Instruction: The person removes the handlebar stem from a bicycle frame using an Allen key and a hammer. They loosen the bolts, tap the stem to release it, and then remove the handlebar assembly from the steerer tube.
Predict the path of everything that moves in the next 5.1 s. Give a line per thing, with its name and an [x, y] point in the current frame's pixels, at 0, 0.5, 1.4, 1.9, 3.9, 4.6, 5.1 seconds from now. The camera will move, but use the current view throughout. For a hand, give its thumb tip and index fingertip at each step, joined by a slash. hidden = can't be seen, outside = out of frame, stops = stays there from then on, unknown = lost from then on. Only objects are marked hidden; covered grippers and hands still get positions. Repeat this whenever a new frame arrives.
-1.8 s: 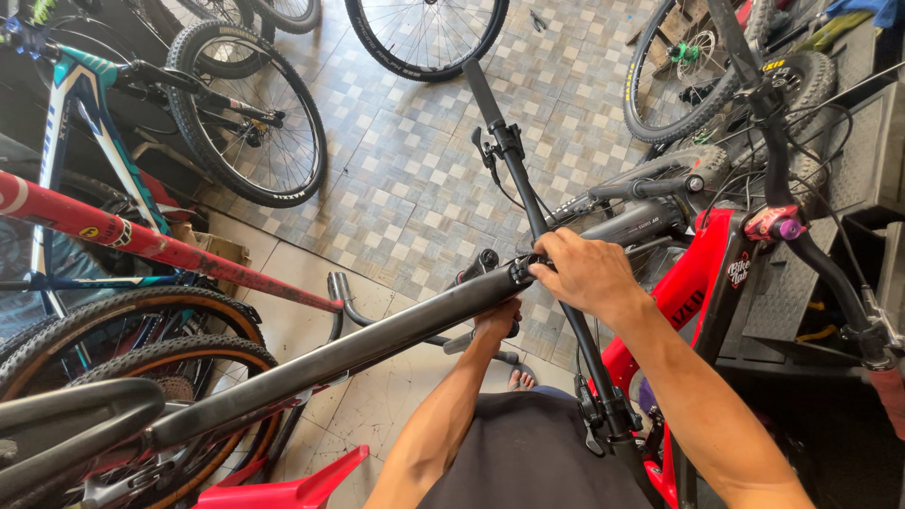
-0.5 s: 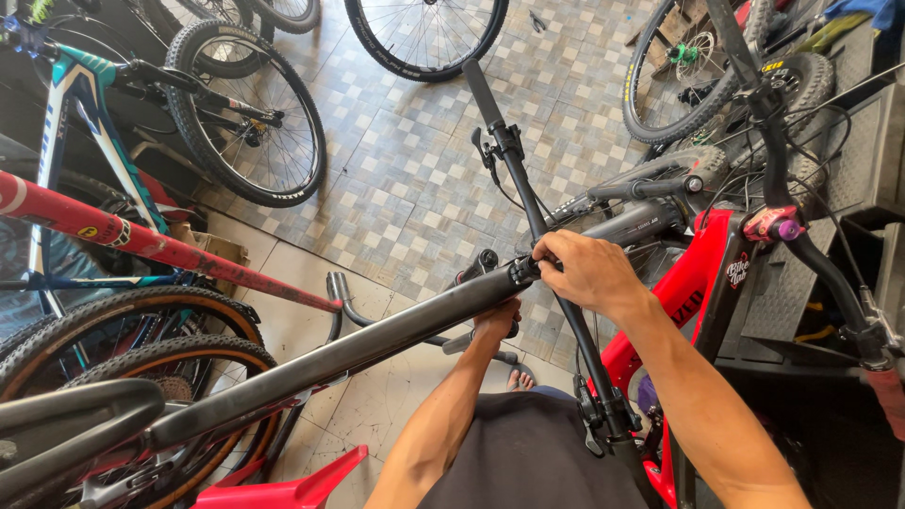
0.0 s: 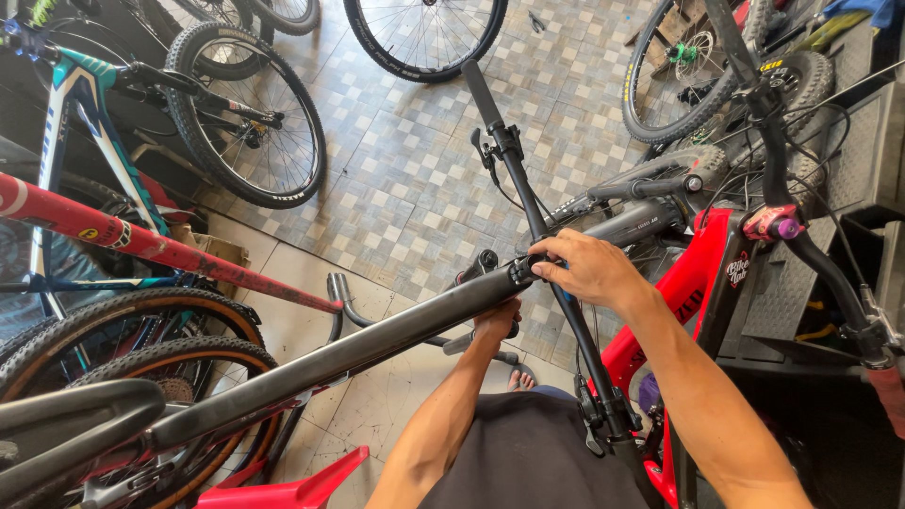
black handlebar with stem: [554, 269] [554, 269] [554, 269] [554, 269] [554, 269] [554, 269] [557, 230]
blue-handled Allen key: [566, 293] [575, 270] [574, 301] [583, 294] hidden hidden hidden
black suspension fork: [484, 271] [484, 272] [487, 270] [493, 269] hidden [504, 286] [486, 252]
right hand: [536, 269]/[534, 247] [554, 248]/[555, 238] [549, 275]/[529, 254] [565, 263]/[541, 254] outside [592, 334]/[602, 292] [551, 259]/[541, 232]

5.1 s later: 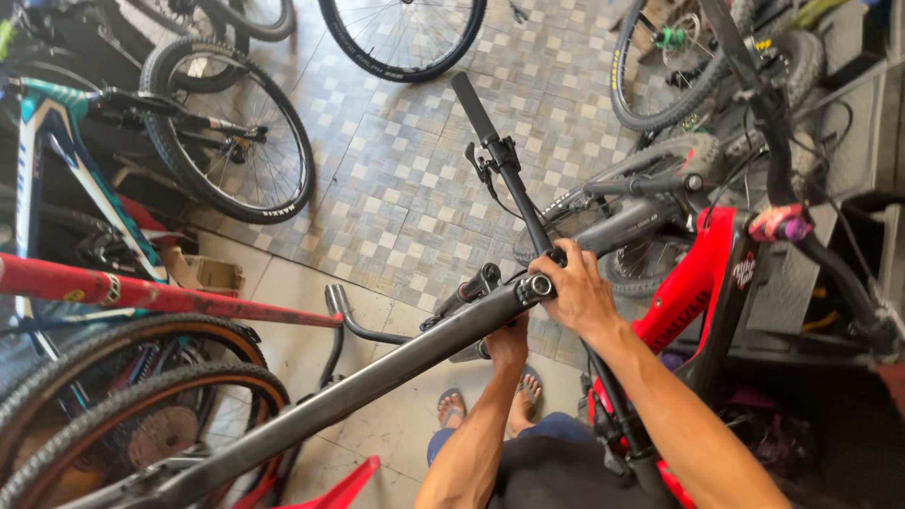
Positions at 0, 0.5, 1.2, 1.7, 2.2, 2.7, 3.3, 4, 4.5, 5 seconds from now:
black handlebar with stem: [552, 262] [559, 264] [570, 264] [571, 277] [578, 271] [583, 270] [611, 267] [596, 284] [583, 297] [564, 313]
black suspension fork: [481, 286] [505, 290] [505, 285] [499, 302] [503, 294] [509, 298] [503, 296] [501, 285] stops
left hand: [523, 309]/[511, 303] [521, 318]/[512, 308] [533, 319]/[529, 316] [539, 317]/[521, 310] [542, 332]/[535, 326] [542, 331]/[541, 329] [529, 334]/[528, 347] [528, 318]/[526, 323] stops
right hand: [547, 297]/[533, 270] [553, 296]/[544, 275] [561, 296]/[552, 277] [563, 305]/[556, 287] [571, 302]/[561, 286] [570, 307]/[562, 289] [599, 294]/[601, 270] [594, 301]/[593, 276] [589, 326]/[600, 307] [567, 336]/[580, 333]

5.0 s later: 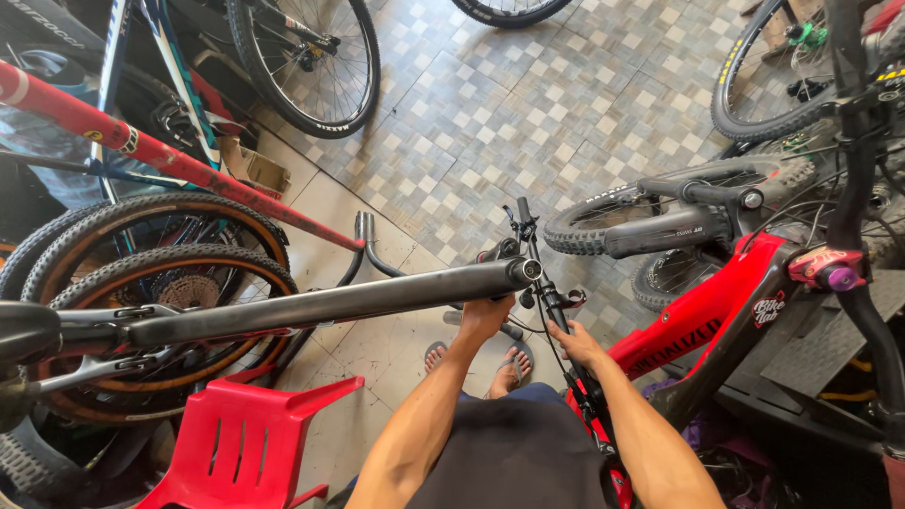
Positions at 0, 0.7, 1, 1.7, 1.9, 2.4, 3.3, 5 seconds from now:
black handlebar with stem: [552, 300] [569, 313] stops
black suspension fork: [499, 254] [495, 259] [495, 260] [491, 263] [492, 262] [483, 270] [493, 276] hidden
black headset spacer rings: [529, 270] [520, 271] [570, 243] hidden hidden hidden [550, 297] hidden
right hand: [546, 323]/[562, 323] [514, 298]/[505, 272] [558, 258]/[558, 236] [501, 314]/[510, 261] [493, 314]/[499, 266] [493, 315]/[503, 269] [549, 318]/[568, 292] outside

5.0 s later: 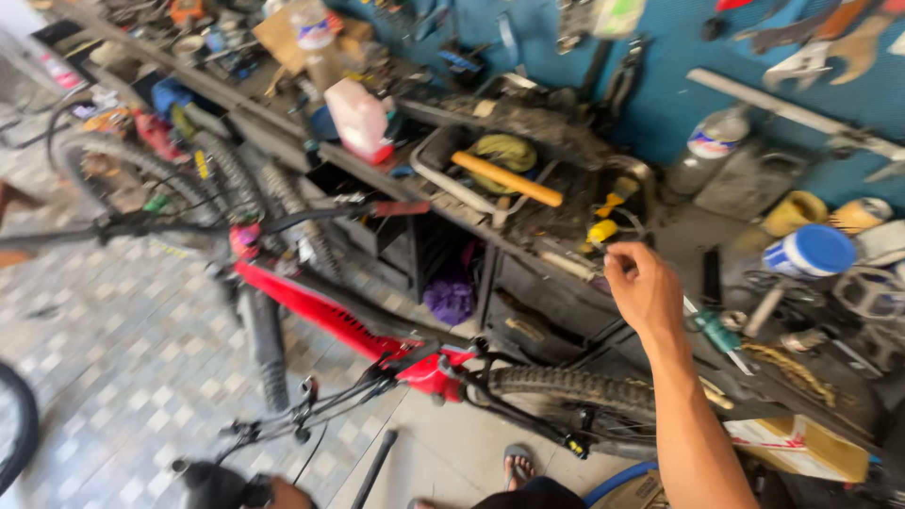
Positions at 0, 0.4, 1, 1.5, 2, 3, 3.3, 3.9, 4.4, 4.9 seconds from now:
rubber mallet with wooden handle: [488, 170] [488, 170] [488, 170] [483, 179] [468, 264] [262, 400] [242, 361] [242, 399] [254, 437] [261, 440]
black suspension fork: hidden [246, 505] [238, 490] outside outside outside outside outside outside outside
right hand: [604, 265]/[612, 255] [369, 308]/[372, 298] [428, 167]/[431, 164] [423, 173]/[433, 157] [323, 269]/[328, 263] [164, 440]/[165, 426] [134, 434]/[130, 407] [146, 464]/[143, 438] [176, 489]/[170, 465] [190, 492]/[181, 469]

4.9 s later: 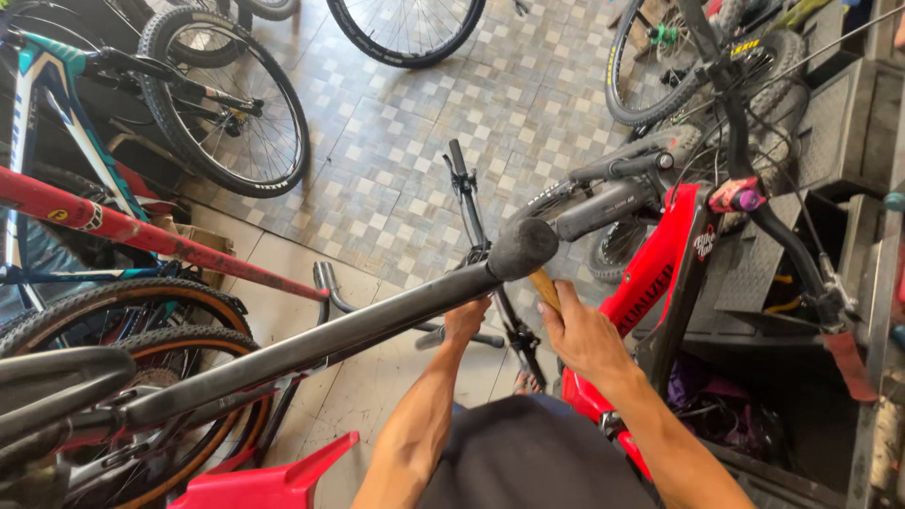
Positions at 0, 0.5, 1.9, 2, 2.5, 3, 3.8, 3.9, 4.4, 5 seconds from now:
rubber mallet with wooden handle: [542, 283] [604, 245] [636, 253] [545, 281] [599, 245] [543, 287] [606, 303] [625, 309] [781, 438] outside
left hand: [488, 297]/[487, 301] [488, 300]/[487, 298] [483, 300]/[481, 297] [483, 299]/[480, 296] [486, 304]/[484, 299] [482, 307]/[477, 294] [486, 303]/[484, 305] [490, 301]/[487, 304] [490, 278]/[484, 287] [488, 272]/[479, 288]
right hand: [544, 308]/[558, 286] [586, 277]/[606, 247] [589, 274]/[610, 262] [548, 298]/[564, 282] [588, 279]/[605, 249] [541, 319]/[556, 295] [591, 315]/[595, 320] [611, 324]/[613, 328] [837, 464]/[873, 469] outside

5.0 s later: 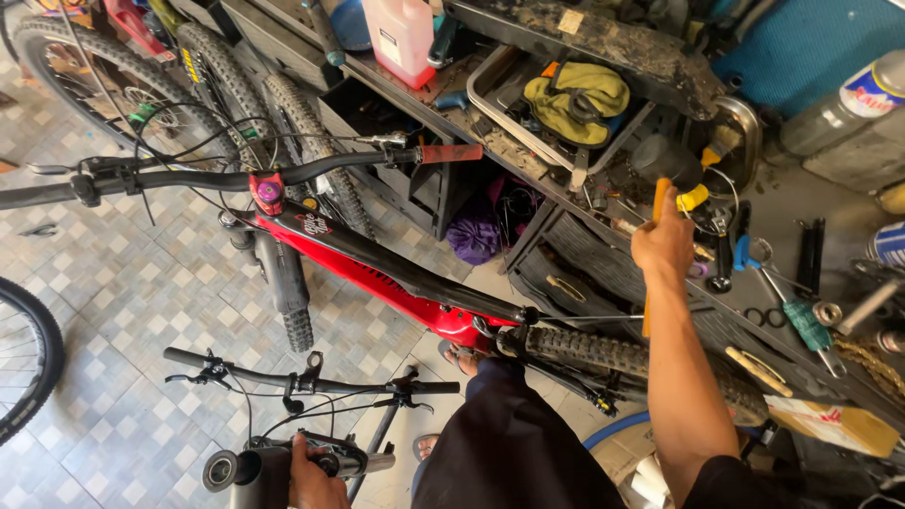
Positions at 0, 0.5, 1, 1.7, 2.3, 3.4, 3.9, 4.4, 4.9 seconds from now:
rubber mallet with wooden handle: [662, 201] [567, 200] stops
black suspension fork: [328, 455] [328, 483] [313, 487] [326, 488] [334, 481] [337, 483] [338, 484] [320, 471] [362, 440]
round headset cover and bearing: [221, 469] [221, 469] [221, 491] [225, 435] [244, 473] [211, 333] [291, 322] [387, 320] [641, 326]
left hand: [293, 435]/[307, 450] [307, 453]/[320, 465] [304, 450]/[308, 455] [317, 448]/[319, 452] [323, 444]/[326, 447] [348, 468]/[344, 472] [355, 477]/[344, 478] [345, 468]/[328, 469] [377, 430]/[370, 430]
right hand: [647, 226]/[678, 185] [514, 211]/[527, 189] outside/[183, 486] [172, 453]/[193, 458] outside/[220, 482] [174, 405]/[185, 370] [255, 378]/[267, 354] [347, 350]/[363, 332] [620, 331]/[636, 314]

